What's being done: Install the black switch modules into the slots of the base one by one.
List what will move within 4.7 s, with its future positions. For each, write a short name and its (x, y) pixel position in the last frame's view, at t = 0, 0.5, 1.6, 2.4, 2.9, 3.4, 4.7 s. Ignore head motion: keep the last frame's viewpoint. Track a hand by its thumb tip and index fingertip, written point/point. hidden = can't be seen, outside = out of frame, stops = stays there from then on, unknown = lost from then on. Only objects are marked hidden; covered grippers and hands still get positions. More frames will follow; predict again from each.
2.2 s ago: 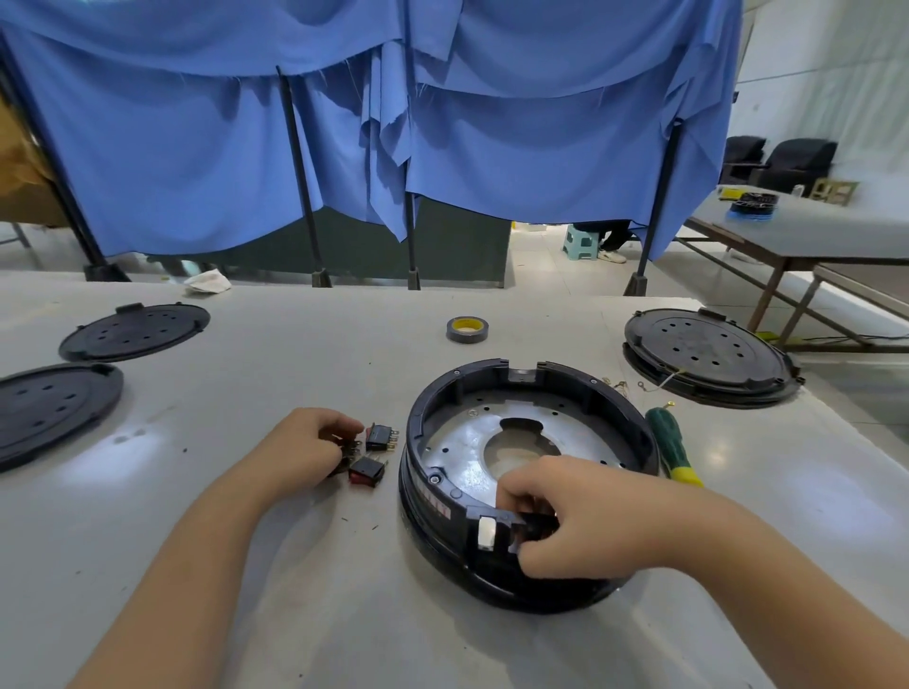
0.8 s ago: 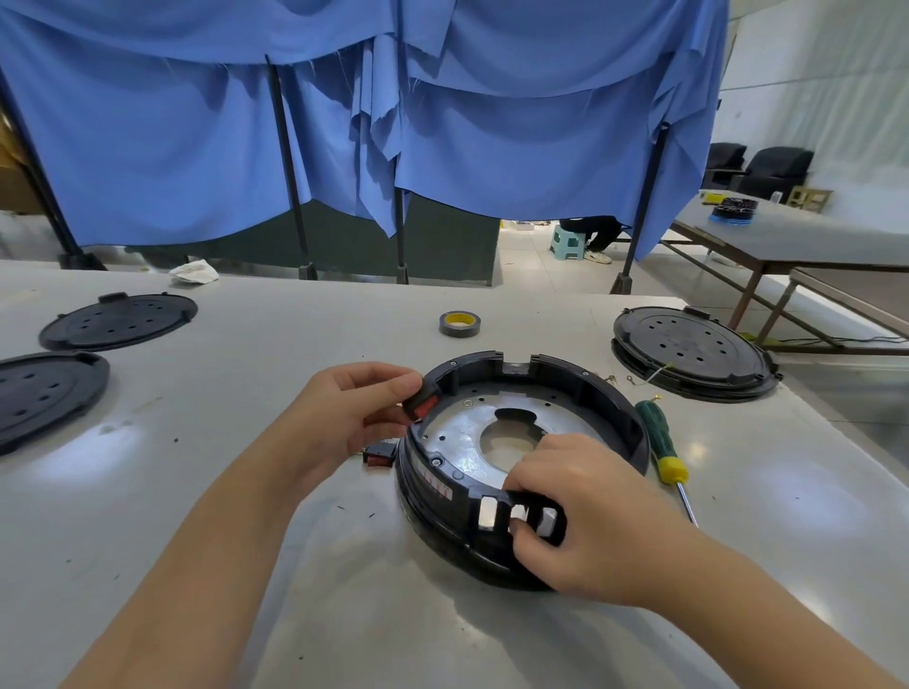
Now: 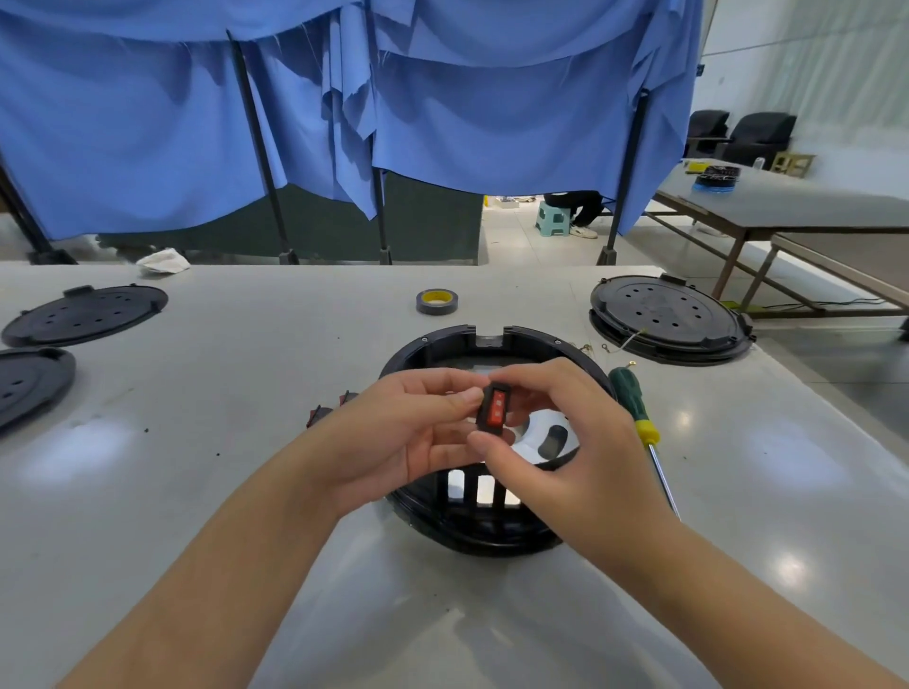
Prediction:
black switch module with red rocker: (494, 408) (483, 439) (452, 503) (455, 495) (456, 502) stops
left hand: (480, 396)/(513, 390) (453, 418)/(474, 404) (447, 513)/(467, 472) (453, 505)/(465, 476) (447, 532)/(461, 474) stops
right hand: (475, 433)/(486, 382) (469, 459)/(473, 411) (447, 527)/(450, 479) (446, 529)/(450, 470) (442, 540)/(453, 477) (441, 536)/(452, 476) (448, 542)/(456, 479)

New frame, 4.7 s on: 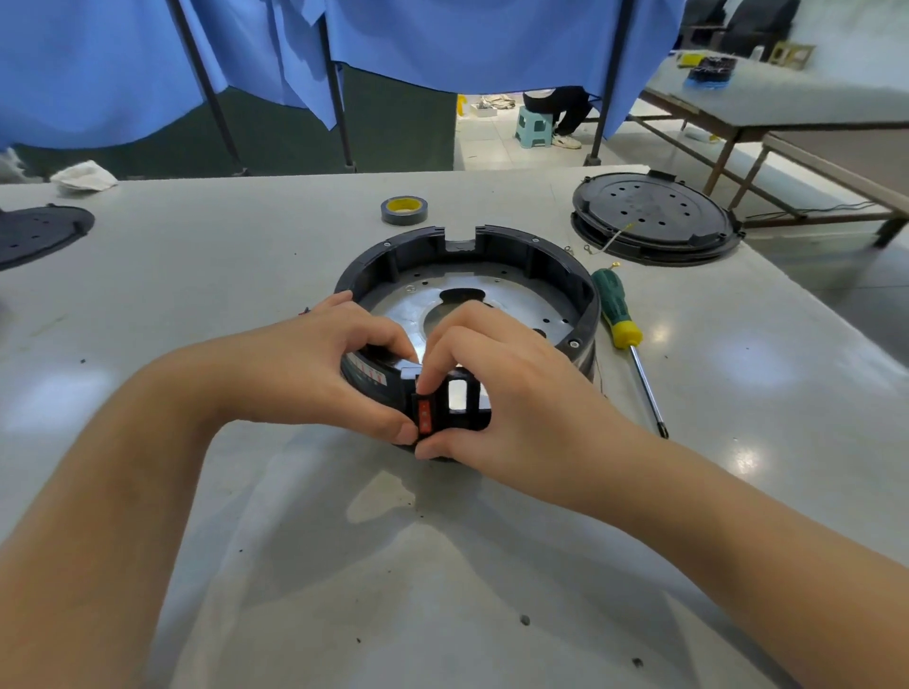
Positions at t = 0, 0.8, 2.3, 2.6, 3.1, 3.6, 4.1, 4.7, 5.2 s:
black switch module with red rocker: (425, 413) (424, 407) (416, 400) (416, 396) (413, 396) (400, 383) stops
black switch module with red rocker: hidden hidden hidden hidden hidden (311, 348) (313, 348) (299, 328) (428, 318)
left hand: (420, 441)/(432, 387) (416, 442)/(431, 383) (418, 410)/(431, 375) (418, 399)/(432, 373) (426, 387)/(442, 371) (294, 272)/(330, 256) (322, 355)/(332, 339) (322, 338)/(319, 321) (444, 351)/(439, 279)
right hand: (419, 451)/(424, 387) (420, 438)/(430, 384) (431, 394)/(441, 383) (432, 385)/(441, 386) (430, 373)/(444, 392) (457, 374)/(469, 381) (454, 370)/(474, 382) (449, 362)/(455, 364) (434, 358)/(437, 331)

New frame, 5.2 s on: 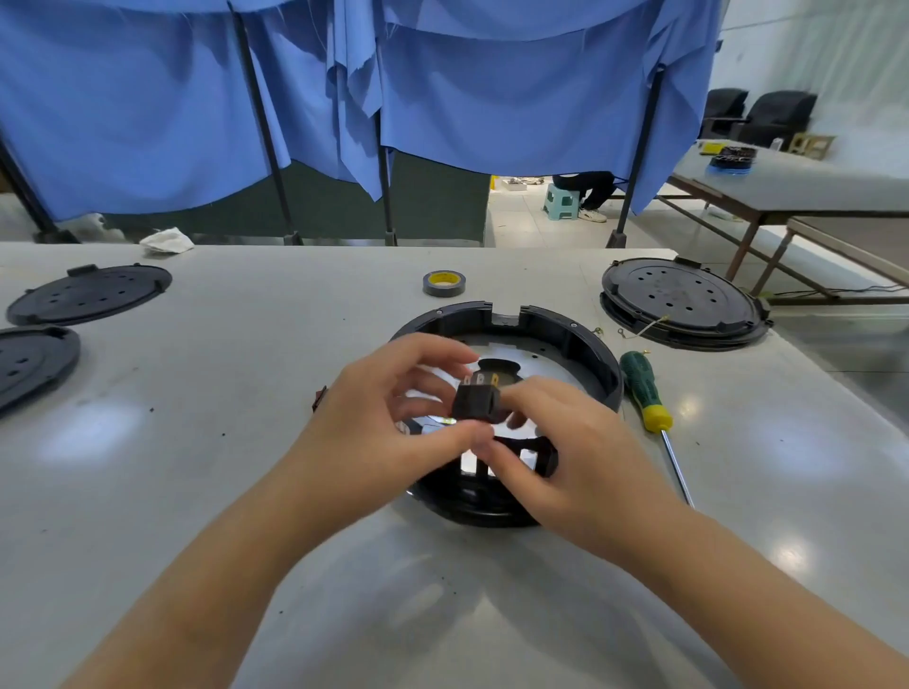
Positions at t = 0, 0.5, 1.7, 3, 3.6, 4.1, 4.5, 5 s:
black switch module with red rocker: (476, 401) (467, 435) (454, 447) (460, 440) (463, 446) (465, 453) (466, 457) (460, 450)
left hand: (490, 433)/(488, 368) (487, 448)/(484, 435) (461, 471)/(440, 451) (464, 446)/(453, 411) (472, 448)/(476, 416) (462, 432)/(470, 420) (465, 433)/(454, 411) (324, 405)/(318, 367)
right hand: (478, 437)/(480, 410) (491, 429)/(481, 413) (492, 436)/(508, 432) (488, 443)/(509, 438) (462, 467)/(520, 461) (474, 445)/(520, 460) (485, 450)/(511, 455) (513, 441)/(534, 454)

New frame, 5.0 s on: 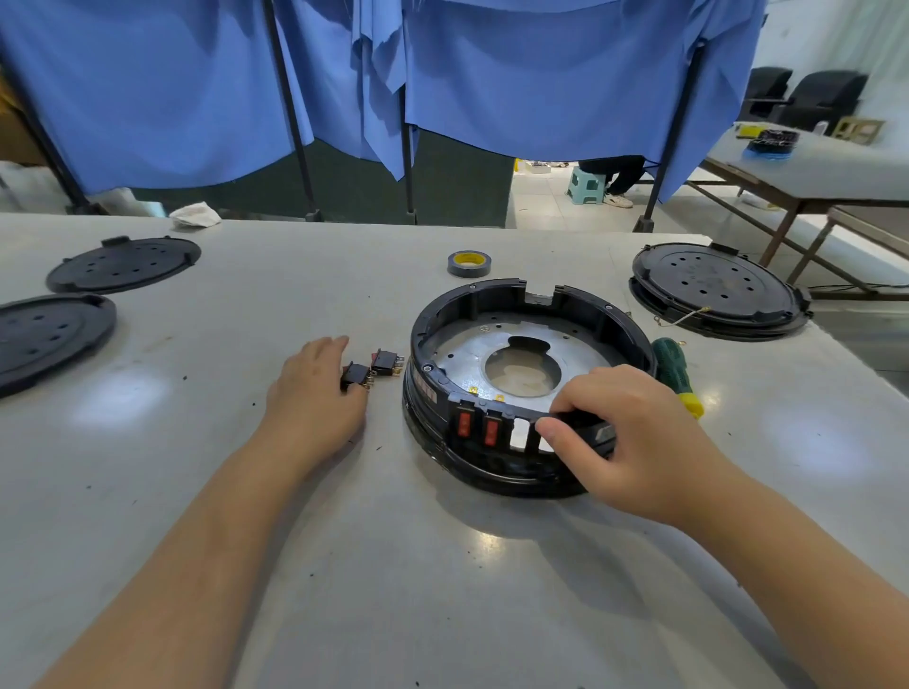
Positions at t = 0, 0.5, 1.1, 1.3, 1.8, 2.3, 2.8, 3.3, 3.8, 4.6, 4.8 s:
black switch module with red rocker: (355, 375) (365, 359) (498, 401) (514, 412) (527, 396) (522, 394) (505, 411) (507, 432) (515, 434) stops
left hand: (350, 380)/(344, 342) (383, 372)/(364, 346) (517, 427)/(508, 381) (528, 430)/(527, 380) (523, 416)/(522, 384) (522, 404)/(517, 388) (512, 442)/(492, 415) (507, 458)/(482, 440) (522, 464)/(493, 453) (533, 451)/(509, 401) (532, 453)/(512, 400)
right hand: (542, 422)/(562, 436) (539, 419)/(557, 436) (532, 415)/(515, 369) (530, 413)/(503, 382) (529, 410)/(533, 380) (538, 411)/(541, 407) (543, 424)/(529, 412) (544, 426)/(532, 414) (543, 426)/(532, 412) (517, 438)/(524, 416) (517, 433)/(527, 417)

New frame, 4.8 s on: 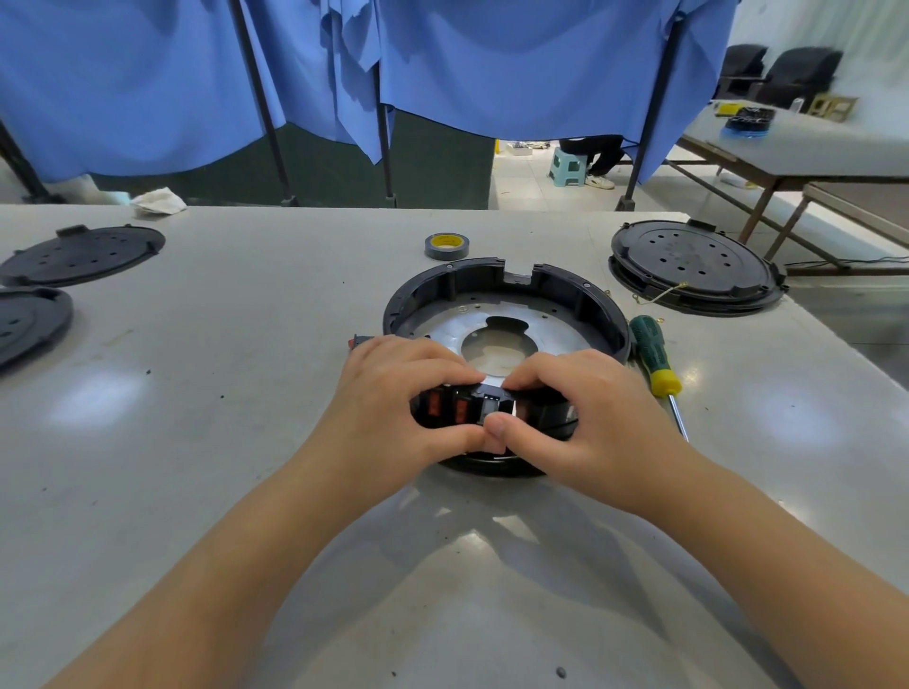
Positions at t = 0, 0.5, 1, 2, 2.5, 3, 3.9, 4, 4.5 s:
black switch module with red rocker: (361, 342) (361, 342) (361, 342) (361, 342) (361, 342) (361, 342) (356, 363) (356, 365) (354, 375)
left hand: (507, 436)/(488, 383) (508, 438)/(488, 387) (506, 436)/(492, 382) (479, 401)/(493, 373) (482, 403)/(491, 378) (480, 396)/(490, 378) (369, 360)/(373, 323) (371, 363)/(376, 334) (367, 374)/(360, 368)
right hand: (491, 416)/(503, 400) (488, 413)/(491, 410) (489, 413)/(494, 416) (487, 417)/(493, 394) (497, 411)/(519, 410) (492, 414)/(522, 411) (501, 393)/(512, 408) stops

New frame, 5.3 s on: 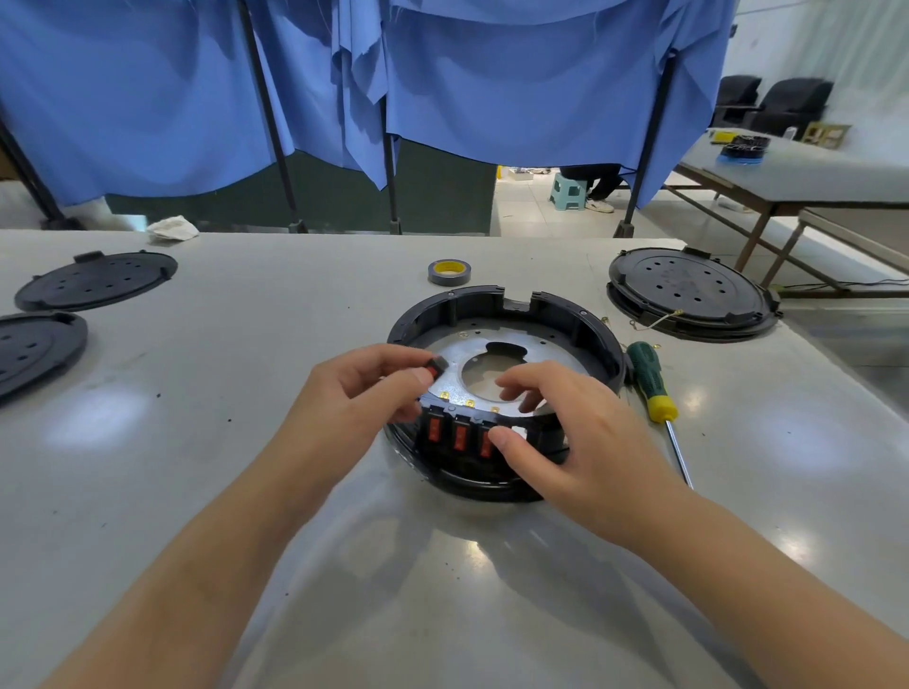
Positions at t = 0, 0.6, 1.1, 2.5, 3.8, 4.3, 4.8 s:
black switch module with red rocker: (432, 369) (485, 415) (487, 429) (503, 442) (505, 448) (507, 444) (510, 441)
left hand: (430, 378)/(443, 362) (470, 420)/(500, 424) (485, 438)/(486, 424) (509, 469)/(482, 460) (514, 458)/(507, 441) (500, 440)/(501, 420) (511, 446)/(502, 408)
right hand: (494, 430)/(495, 387) (499, 414)/(488, 399) (519, 416)/(487, 388) (541, 445)/(498, 419) (538, 447)/(496, 426) (503, 456)/(488, 429) (512, 441)/(485, 410)

